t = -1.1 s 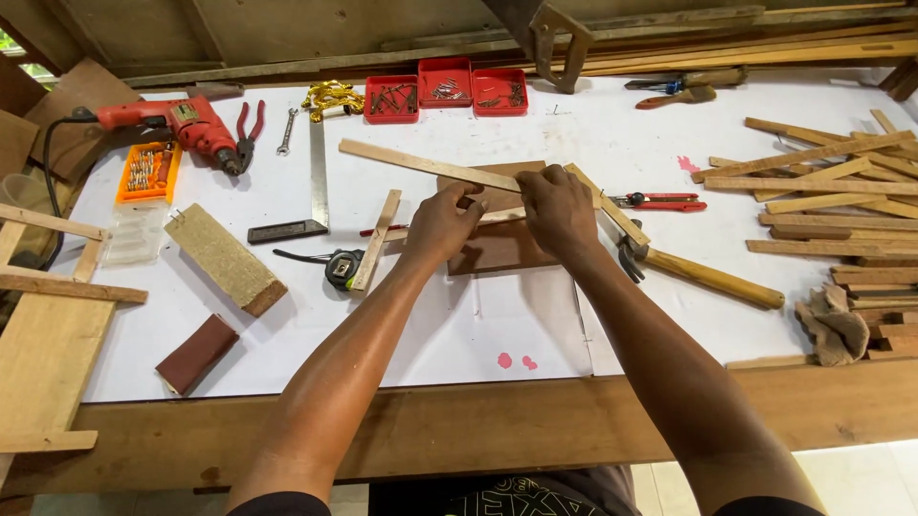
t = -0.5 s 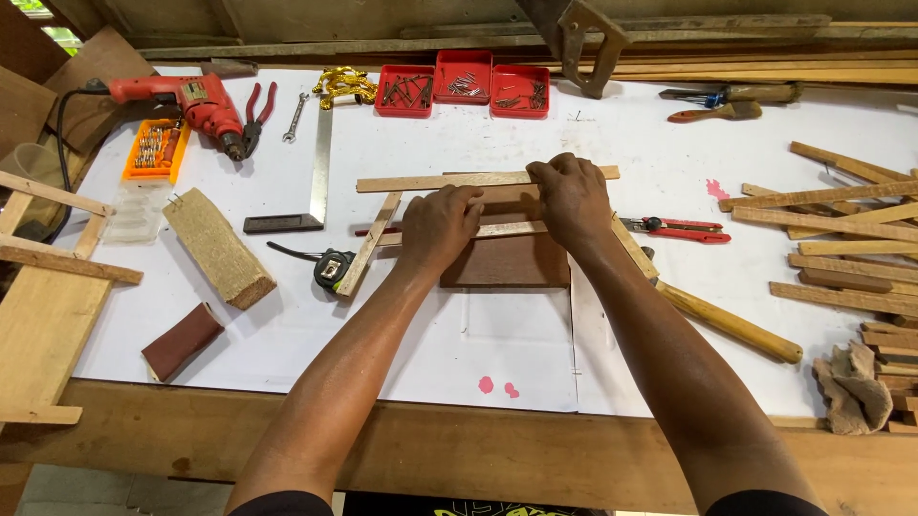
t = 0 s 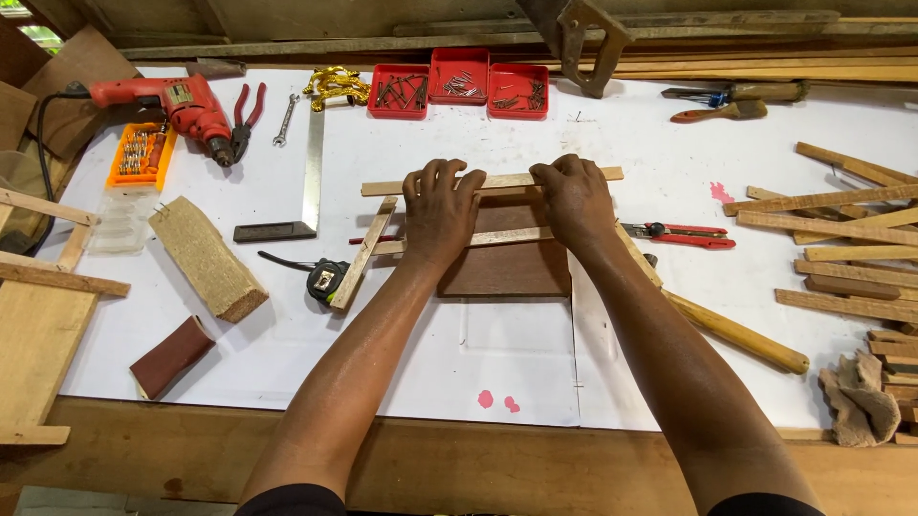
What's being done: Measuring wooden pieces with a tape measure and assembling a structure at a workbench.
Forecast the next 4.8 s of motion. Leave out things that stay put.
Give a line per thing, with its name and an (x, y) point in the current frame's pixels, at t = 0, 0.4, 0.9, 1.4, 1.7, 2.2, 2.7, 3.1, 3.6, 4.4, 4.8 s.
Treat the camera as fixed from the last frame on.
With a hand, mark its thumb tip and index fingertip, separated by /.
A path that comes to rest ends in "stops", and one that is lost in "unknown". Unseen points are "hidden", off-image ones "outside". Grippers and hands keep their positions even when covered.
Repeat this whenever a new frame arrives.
black and neon yellow tape measure: (327, 280) (327, 280) (327, 280) (327, 280) (327, 280) (322, 274) (315, 203) (446, 162) (533, 159) (468, 178) (447, 158)
left hand: (477, 198)/(478, 177) (468, 199)/(472, 185) (467, 196)/(469, 187) (402, 211)/(398, 191) (304, 267)/(312, 234) (313, 314)/(310, 237) (308, 236)/(298, 183) (470, 183)/(454, 156) (571, 170)/(533, 164) (500, 179)/(457, 196) (476, 158)/(441, 176)
right hand: (544, 190)/(535, 172) (536, 200)/(528, 179) (533, 194)/(524, 175) (435, 213)/(419, 188) (326, 276)/(315, 247) (313, 295)/(327, 270) (340, 198)/(329, 177) (469, 158)/(462, 145) (589, 162)/(582, 156) (622, 170)/(617, 167) (593, 139)/(588, 134)

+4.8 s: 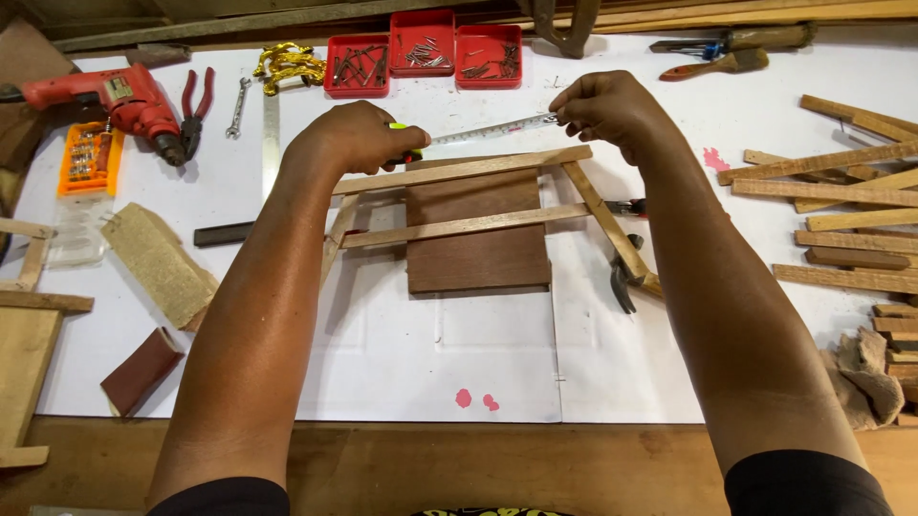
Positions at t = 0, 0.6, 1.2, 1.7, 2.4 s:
black and neon yellow tape measure: (402, 140) (340, 156) (315, 170) (293, 162) (260, 275)
left hand: (427, 142)/(393, 162) (365, 165)/(341, 161) (339, 174)/(315, 172) (313, 184)/(288, 152) (266, 281)/(248, 245)
right hand: (562, 113)/(557, 108) (444, 148)/(444, 142) (467, 154)/(469, 150) (312, 173)/(312, 153) (309, 231)/(292, 212)

